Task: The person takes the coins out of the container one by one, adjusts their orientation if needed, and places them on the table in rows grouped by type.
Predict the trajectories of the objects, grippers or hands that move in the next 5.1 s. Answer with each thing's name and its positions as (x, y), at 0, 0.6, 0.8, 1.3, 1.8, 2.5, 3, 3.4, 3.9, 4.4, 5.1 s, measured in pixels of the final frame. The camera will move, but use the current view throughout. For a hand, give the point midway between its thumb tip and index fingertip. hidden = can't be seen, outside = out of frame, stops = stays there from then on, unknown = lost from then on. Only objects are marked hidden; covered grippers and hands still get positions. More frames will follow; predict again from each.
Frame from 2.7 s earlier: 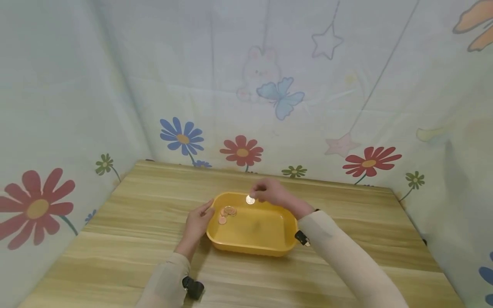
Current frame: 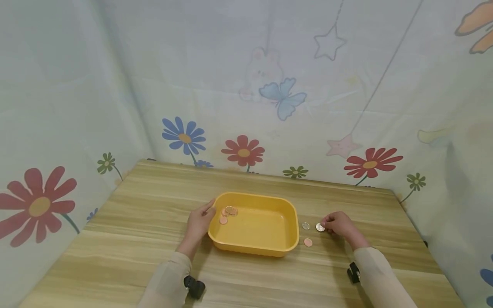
right hand: (316, 223) (316, 223) (315, 224) (315, 223) (315, 223) (312, 212) (298, 202) (278, 198) (256, 194) (239, 199) (230, 205)

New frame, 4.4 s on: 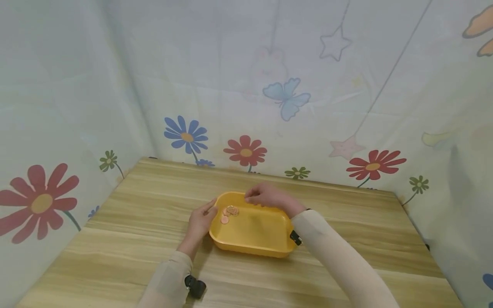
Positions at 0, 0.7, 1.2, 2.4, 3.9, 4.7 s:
silver coin: (233, 211) (233, 211) (232, 211) (231, 212) (247, 201) (283, 212)
right hand: (241, 199) (232, 205) (229, 209) (228, 212) (245, 197) (279, 208)

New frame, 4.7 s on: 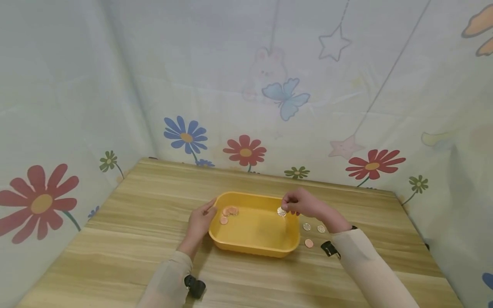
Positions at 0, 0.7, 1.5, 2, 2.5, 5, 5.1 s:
silver coin: (282, 211) (308, 225) (331, 231) (338, 231) hidden hidden (338, 232)
right hand: (278, 208) (303, 220) (325, 226) (333, 226) unknown

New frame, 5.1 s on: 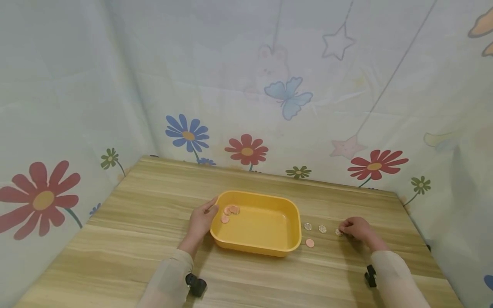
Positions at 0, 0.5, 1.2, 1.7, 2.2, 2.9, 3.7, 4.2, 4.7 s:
right hand: (334, 226) (333, 212) (303, 194) (274, 190) (251, 194) (234, 206) (225, 215) stops

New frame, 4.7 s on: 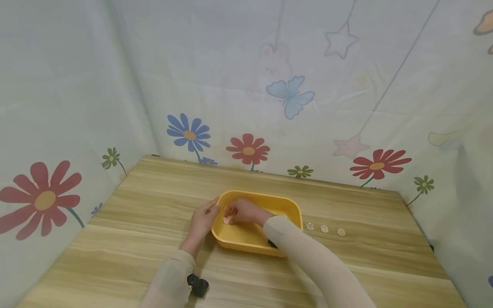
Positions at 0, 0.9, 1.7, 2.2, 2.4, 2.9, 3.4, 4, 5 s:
copper coin: (227, 220) (229, 220) (236, 204) (249, 203) (256, 205) (276, 217) (286, 227) (308, 229) (324, 240)
right hand: (224, 218) (227, 215) (233, 199) (246, 199) (253, 202) (272, 213) (283, 221) (302, 224) (319, 235)

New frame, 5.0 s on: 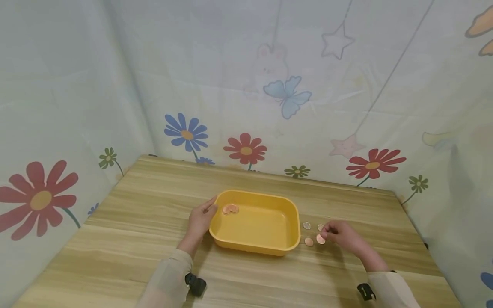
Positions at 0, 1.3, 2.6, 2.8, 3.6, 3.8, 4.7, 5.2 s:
right hand: (316, 234) (319, 237) (318, 238) (317, 237) (318, 237) (319, 233) (287, 208) (257, 203)

